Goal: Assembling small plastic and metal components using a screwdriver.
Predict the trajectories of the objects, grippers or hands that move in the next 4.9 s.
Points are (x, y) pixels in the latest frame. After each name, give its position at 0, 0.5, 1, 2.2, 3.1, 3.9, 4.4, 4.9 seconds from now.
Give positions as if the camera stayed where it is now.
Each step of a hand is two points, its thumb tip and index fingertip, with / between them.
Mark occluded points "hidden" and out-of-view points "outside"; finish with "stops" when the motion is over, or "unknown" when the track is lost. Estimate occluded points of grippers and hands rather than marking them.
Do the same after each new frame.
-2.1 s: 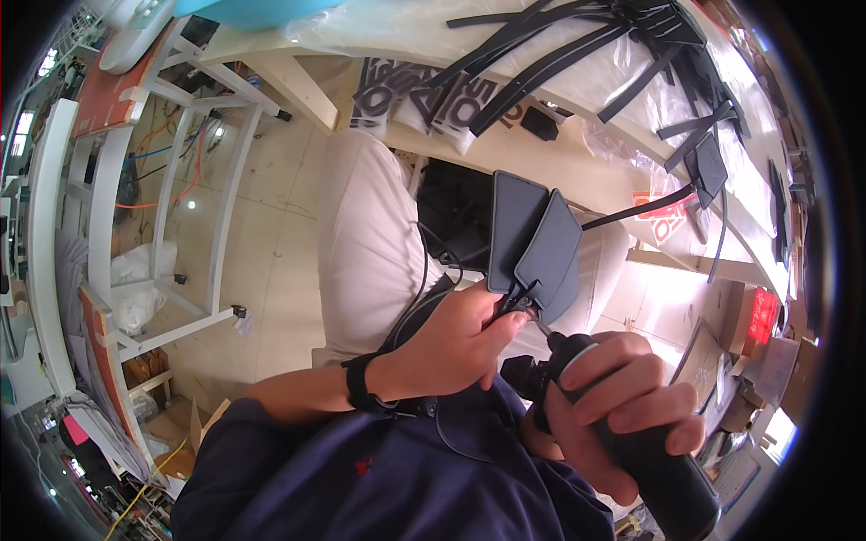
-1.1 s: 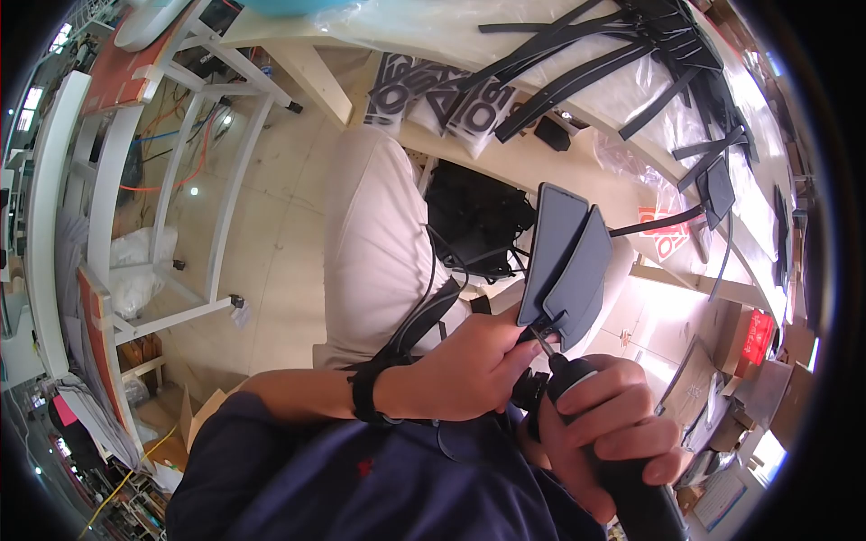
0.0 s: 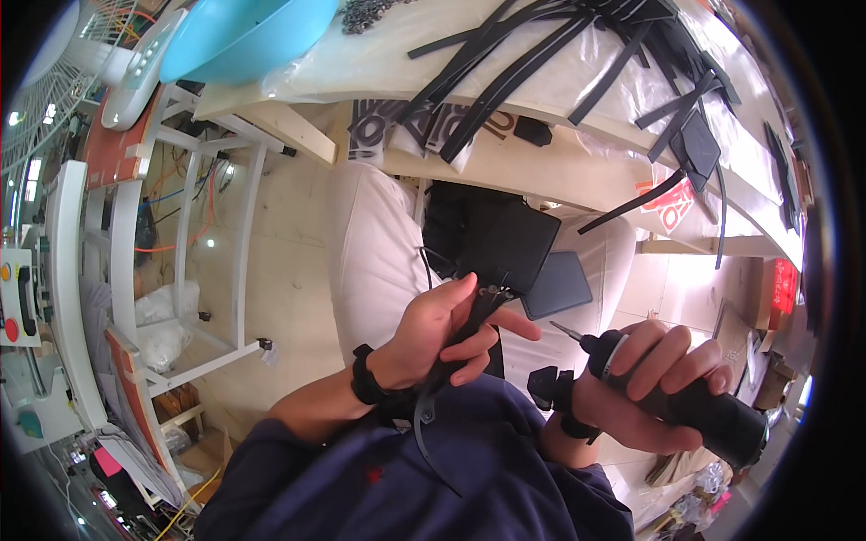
black electric screwdriver: (681, 399) (683, 392) (692, 375) (718, 426) (674, 416) (641, 415) (634, 403) (658, 399)
bunch of black leather tags with straps: (514, 260) (499, 239) (504, 228) hidden hidden hidden hidden hidden
single black leather tag with strap: (695, 149) (695, 149) (695, 149) (631, 211) (559, 259) (577, 274) (553, 295) hidden
left hand: (472, 271)/(525, 334) (501, 304)/(519, 273) (495, 273)/(497, 258) (584, 251)/(585, 264) (536, 325)/(551, 320) (534, 321)/(526, 326) (516, 329)/(516, 337) (594, 120)/(579, 114)
right hand: (686, 460)/(719, 378) (678, 447)/(709, 370) (692, 416)/(702, 349) (715, 478)/(747, 415) (647, 477)/(698, 391) (600, 467)/(658, 392) (605, 440)/(632, 379) (635, 421)/(653, 363)

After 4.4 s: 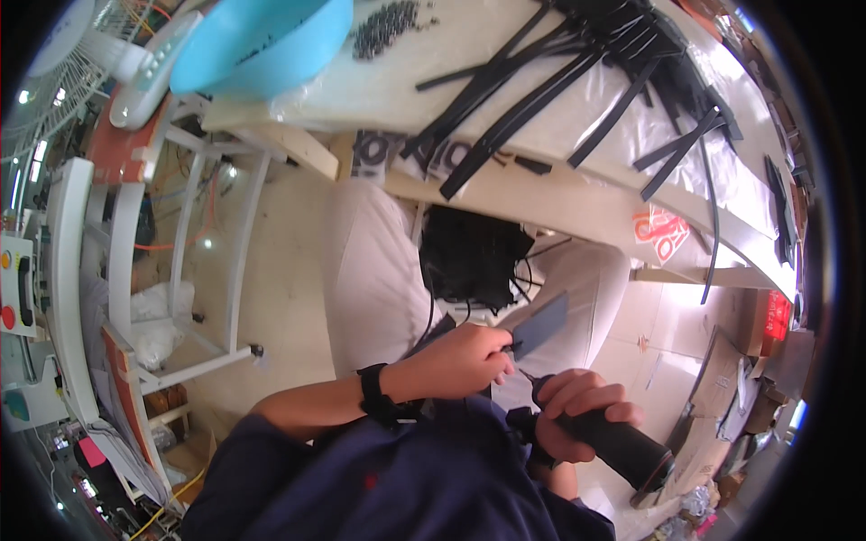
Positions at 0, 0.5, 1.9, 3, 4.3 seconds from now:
black electric screwdriver: (609, 434) (633, 431) (652, 478) (646, 445) (625, 433)
bunch of black leather tags with straps: hidden hidden (532, 231) (519, 304) (505, 322)
left hand: (502, 357)/(501, 363) (587, 166)/(573, 157) (502, 301)/(521, 325) (490, 354)/(505, 343) (488, 371)/(498, 360)
right hand: (579, 467)/(610, 411) (609, 451)/(631, 396) outside/(695, 460) (639, 512)/(692, 414) (618, 489)/(660, 390)

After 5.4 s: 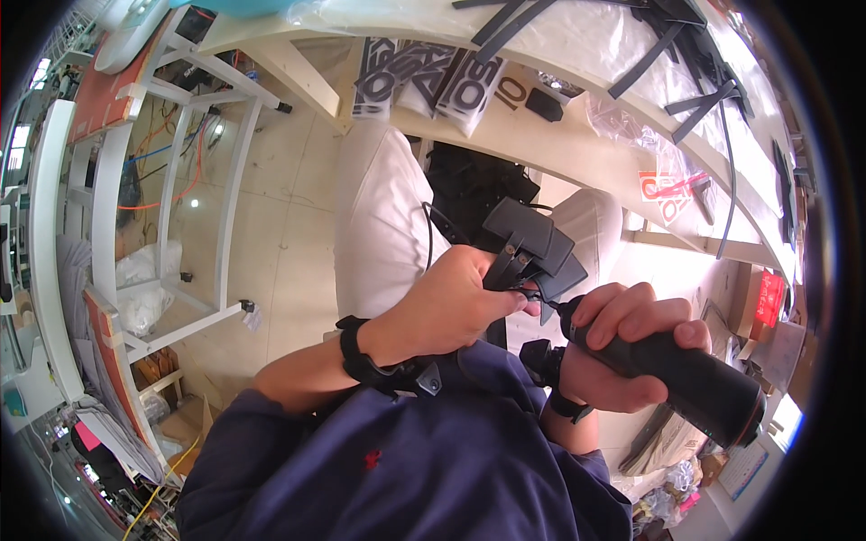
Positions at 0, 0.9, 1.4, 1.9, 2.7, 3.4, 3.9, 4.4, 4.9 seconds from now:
black electric screwdriver: (668, 368) (653, 376) (655, 384) (664, 381) (630, 410) (628, 406) (628, 406) (663, 388) (667, 379)
bunch of black leather tags with straps: (530, 246) (523, 249) (526, 242) (516, 240) (514, 229) (515, 234) (521, 237) (509, 241) (519, 233)
left hand: (523, 300)/(529, 303) (527, 293)/(530, 302) (520, 302)/(525, 296) (522, 304)/(526, 305) (523, 304)/(516, 309) (522, 306)/(525, 305) (526, 310)/(516, 319) stops
right hand: (658, 422)/(688, 327) (627, 433)/(669, 336) (636, 439)/(681, 340) (645, 443)/(693, 338) (580, 458)/(653, 378) (583, 461)/(648, 378) (585, 456)/(639, 375) (645, 453)/(697, 356) (664, 449)/(707, 348)

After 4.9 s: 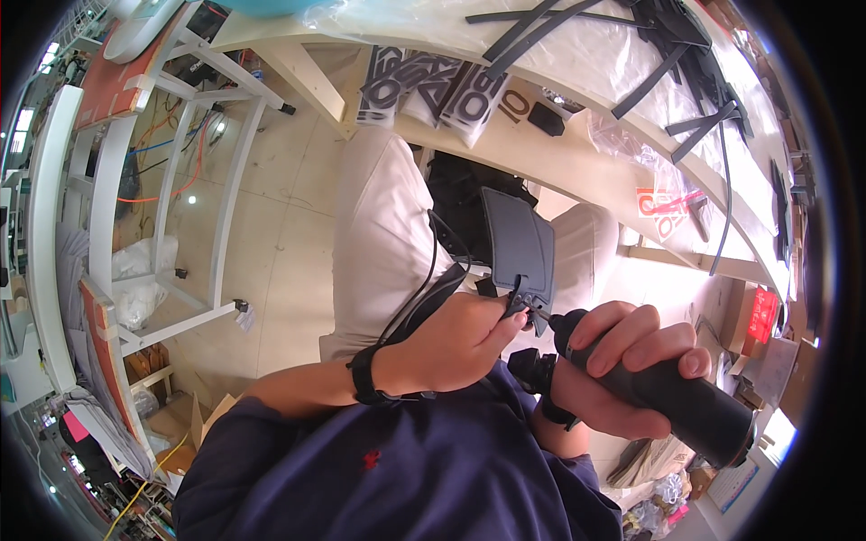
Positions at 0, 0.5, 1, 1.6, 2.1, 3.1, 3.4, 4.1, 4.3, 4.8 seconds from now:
black electric screwdriver: (659, 388) (663, 384) (663, 395) (667, 406) (667, 406) (646, 447) (634, 452) (631, 444) (653, 421) (650, 431)
bunch of black leather tags with straps: (518, 245) (515, 247) (513, 252) (502, 201) (496, 225) (547, 271) (553, 281) (559, 289) (549, 290) (550, 289)
left hand: (520, 315)/(511, 326) (521, 320)/(514, 323) (519, 332)/(511, 328) (488, 271)/(469, 256) (482, 265)/(484, 270) (520, 337)/(516, 328) (506, 334)/(519, 325) (508, 340)/(527, 323) (519, 329)/(497, 332) (512, 334)/(514, 322)
right hand: (655, 455)/(697, 359) (659, 448)/(699, 354) (655, 456)/(697, 368) (644, 470)/(697, 380) (649, 469)/(693, 379) (607, 510)/(679, 434) (586, 516)/(660, 445) (591, 506)/(652, 431) (619, 491)/(668, 409) (616, 496)/(675, 411)

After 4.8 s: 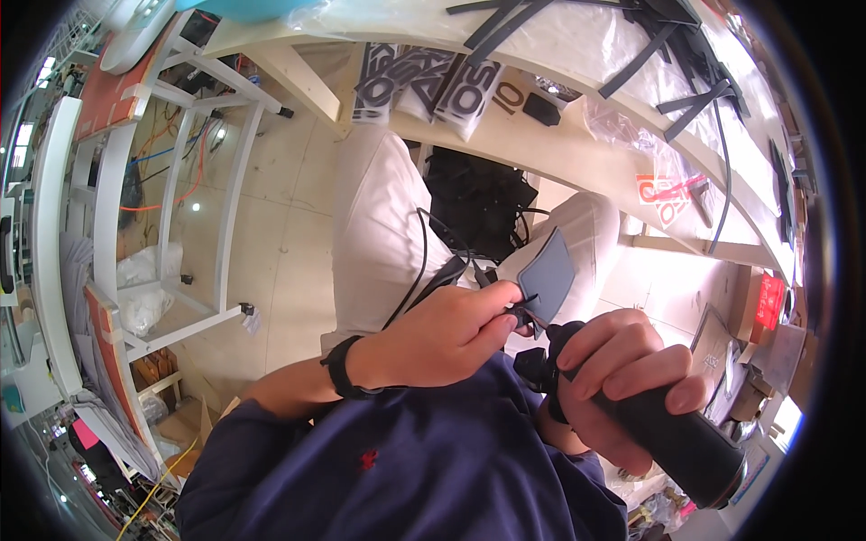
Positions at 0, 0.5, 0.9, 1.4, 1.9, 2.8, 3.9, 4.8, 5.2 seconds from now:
black electric screwdriver: (654, 417) (640, 427) (631, 431) (623, 428) (663, 390) (701, 413) (710, 372) (721, 389) (746, 419)
bunch of black leather tags with straps: (547, 276) (556, 276) (564, 283) (564, 288) (556, 251) (542, 261) hidden hidden hidden
bunch of black leather tags with straps: hidden hidden hidden hidden hidden hidden outside outside (624, 147)
left hand: (510, 323)/(512, 310) (518, 322)/(521, 307) (521, 326)/(523, 311) (521, 328)/(520, 313) (516, 296)/(523, 270) (501, 234)/(523, 207) outside outside (594, 163)/(594, 228)
right hand: (620, 487)/(678, 395) (594, 488)/(657, 403) (582, 495)/(647, 412) (576, 494)/(636, 409) (648, 453)/(701, 362) (678, 465)/(718, 403) (705, 399)/(708, 345) (714, 420)/(723, 360) (733, 487)/(774, 407)

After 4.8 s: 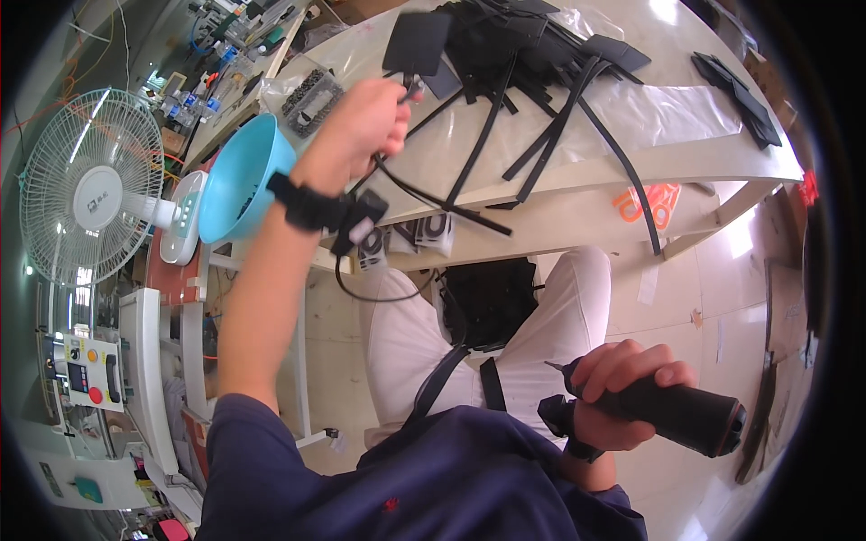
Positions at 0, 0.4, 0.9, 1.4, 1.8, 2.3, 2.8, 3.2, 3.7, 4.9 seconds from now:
black electric screwdriver: (659, 406) (628, 450) (523, 486) (515, 504) (538, 494) (537, 492) (534, 486) (523, 491) (524, 485) (502, 466)
bunch of black leather tags with straps: (418, 47) (442, 252) (450, 329) (423, 337) (431, 349) (433, 353) (432, 358) (432, 359) (432, 360) (442, 343)
left hand: (403, 89)/(421, 101) (409, 284)/(455, 317) (461, 380)/(470, 351) (472, 389)/(469, 365) (480, 407)/(473, 377) (472, 408)/(467, 380) (468, 410)/(464, 386) (467, 410)/(462, 384) (469, 406)/(459, 381) (471, 390)/(470, 368)
right hand: (647, 445)/(664, 370) (623, 539)/(689, 424) outside/(574, 493) outside/(561, 523) outside/(583, 515) outside/(581, 512) outside/(575, 503) outside/(558, 511) outside/(562, 495) (476, 536)/(525, 460)

